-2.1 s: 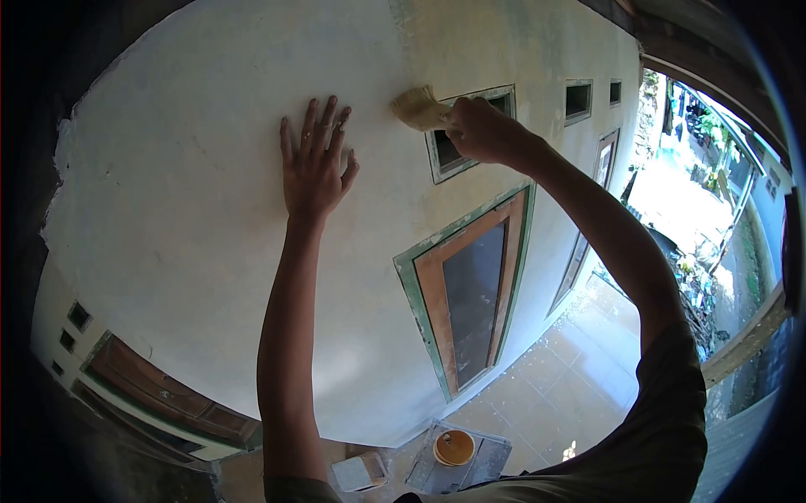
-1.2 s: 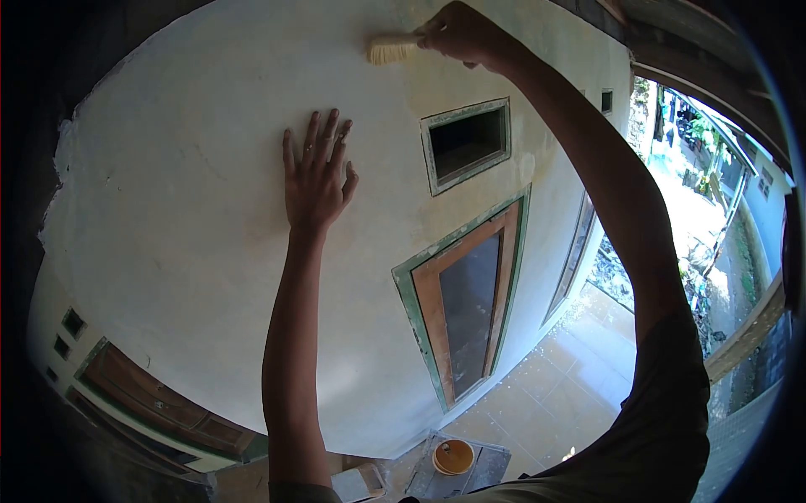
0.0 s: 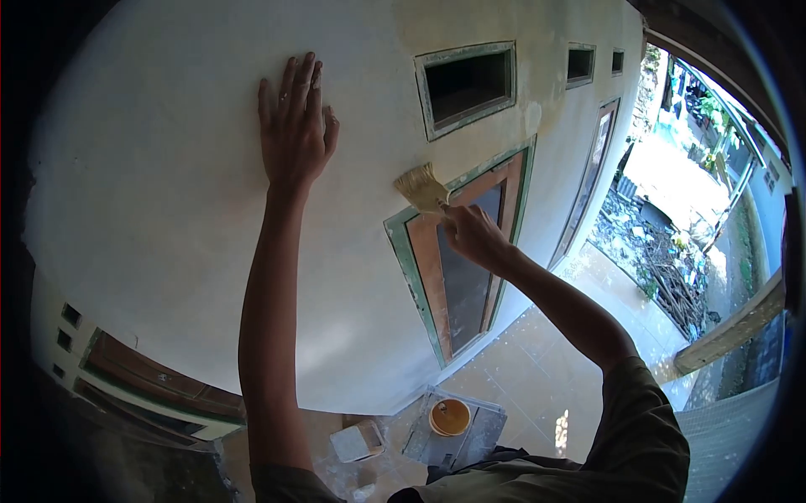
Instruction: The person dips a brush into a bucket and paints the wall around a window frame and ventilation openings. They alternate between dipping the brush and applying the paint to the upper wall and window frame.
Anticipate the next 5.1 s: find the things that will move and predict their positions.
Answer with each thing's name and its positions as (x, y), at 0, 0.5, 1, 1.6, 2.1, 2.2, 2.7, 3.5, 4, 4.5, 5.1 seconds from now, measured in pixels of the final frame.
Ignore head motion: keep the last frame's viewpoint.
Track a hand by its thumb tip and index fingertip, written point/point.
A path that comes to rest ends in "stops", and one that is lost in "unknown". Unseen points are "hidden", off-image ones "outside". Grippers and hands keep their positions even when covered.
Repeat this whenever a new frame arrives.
wide paint brush: (427, 192) (466, 361) (476, 386) (464, 388) (432, 371) (432, 365) (415, 352) (422, 353) (423, 352) (449, 358) (444, 342)
small orange bucket: (450, 416) (450, 416) (447, 412) (432, 408) (401, 384) (400, 381) (410, 379) (414, 377) (415, 376) (411, 372) (414, 363)
left hand: (325, 104)/(319, 64) (417, 367)/(410, 353) (447, 419)/(442, 421) (426, 407)/(434, 405) (381, 383)/(397, 369) (378, 379)/(395, 364) (385, 371)/(405, 360) (392, 368)/(414, 354) (389, 367)/(413, 353) (388, 363)/(407, 351) (382, 346)/(402, 327)
right hand: (449, 222)/(446, 217) (475, 375)/(479, 366) (487, 399)/(491, 392) (479, 402)/(480, 391) (460, 372)/(454, 363) (453, 365)/(450, 356) (434, 356)/(430, 344) (434, 357)/(434, 354) (440, 359)/(436, 348) (472, 358)/(471, 347) (484, 353)/(477, 346)

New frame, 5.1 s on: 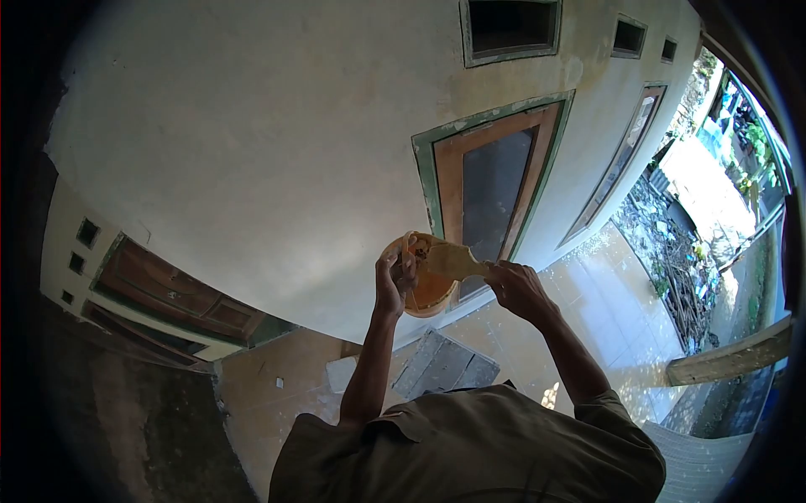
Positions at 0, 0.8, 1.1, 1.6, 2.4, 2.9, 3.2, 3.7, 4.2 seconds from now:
wide paint brush: (453, 262) (462, 245) (462, 219) (459, 191) (465, 200) (475, 214) (493, 223) (589, 96) (593, 22)
small orange bucket: (421, 275) (416, 259) (418, 247) (410, 224) (424, 230) (436, 239) (450, 236) (493, 222) (502, 225)
left hand: (392, 252)/(415, 238) (389, 227)/(411, 215) (379, 204)/(409, 192) (361, 162)/(400, 153) (372, 170)/(408, 160) (383, 180)/(418, 174) (410, 185)/(439, 175) (447, 187)/(464, 177) (460, 189)/(476, 186)
right hand: (491, 281)/(486, 272) (498, 270)/(490, 254) (502, 246)/(497, 231) (504, 218)/(498, 198) (509, 233)/(502, 211) (512, 248)/(508, 224) (525, 256)/(521, 237) (602, 128)/(603, 117) (601, 46)/(598, 34)

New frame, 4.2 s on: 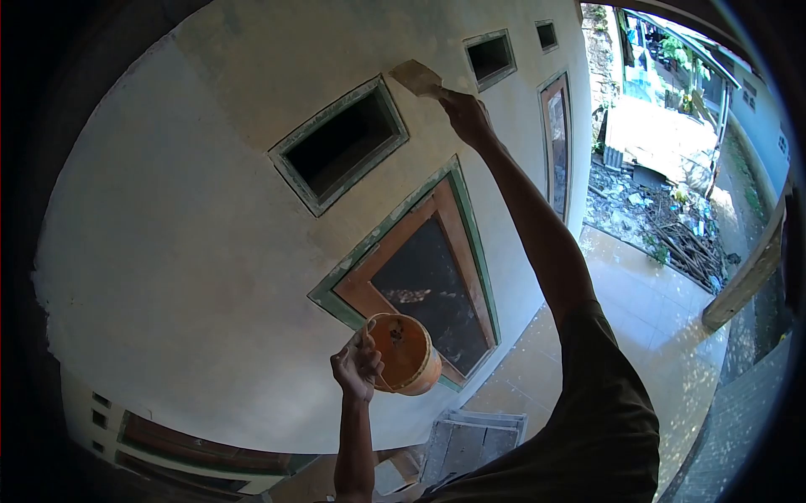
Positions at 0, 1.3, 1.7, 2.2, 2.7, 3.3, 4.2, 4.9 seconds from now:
wide paint brush: (421, 80) (448, 166) (450, 166) (390, 36) (392, 53) (395, 72) (423, 117) (392, 51)
small orange bucket: (402, 353) (393, 369) (380, 372) (373, 376) (370, 377) (374, 386) (371, 395) (375, 387)
left hand: (342, 344)/(369, 324) (335, 363)/(361, 341) (327, 365)/(352, 344) (324, 367)/(350, 348) (322, 368)/(349, 351) (325, 382)/(350, 364) (325, 392)/(351, 373) (329, 385)/(353, 364)
right hand: (441, 101)/(433, 89) (465, 176)/(463, 174) (472, 165)/(468, 157) (406, 35)/(409, 28) outside (416, 86)/(421, 82) (434, 105)/(435, 97) (414, 69)/(412, 66)

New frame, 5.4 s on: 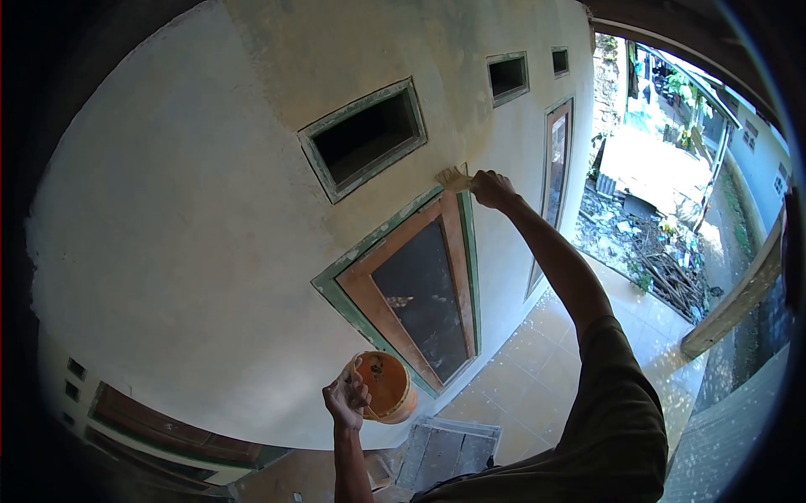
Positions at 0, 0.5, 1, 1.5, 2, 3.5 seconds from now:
wide paint brush: (458, 181) (440, 116) (436, 66) (485, 184) (453, 68) (439, 145)
small orange bucket: (382, 387) (382, 387) (372, 383) (376, 384) (380, 386) (367, 399)
right hand: (475, 190)/(477, 186) (454, 115)/(459, 109) (455, 87)/(449, 82) (497, 182)/(500, 174) (467, 72)/(473, 68) (460, 162)/(454, 154)

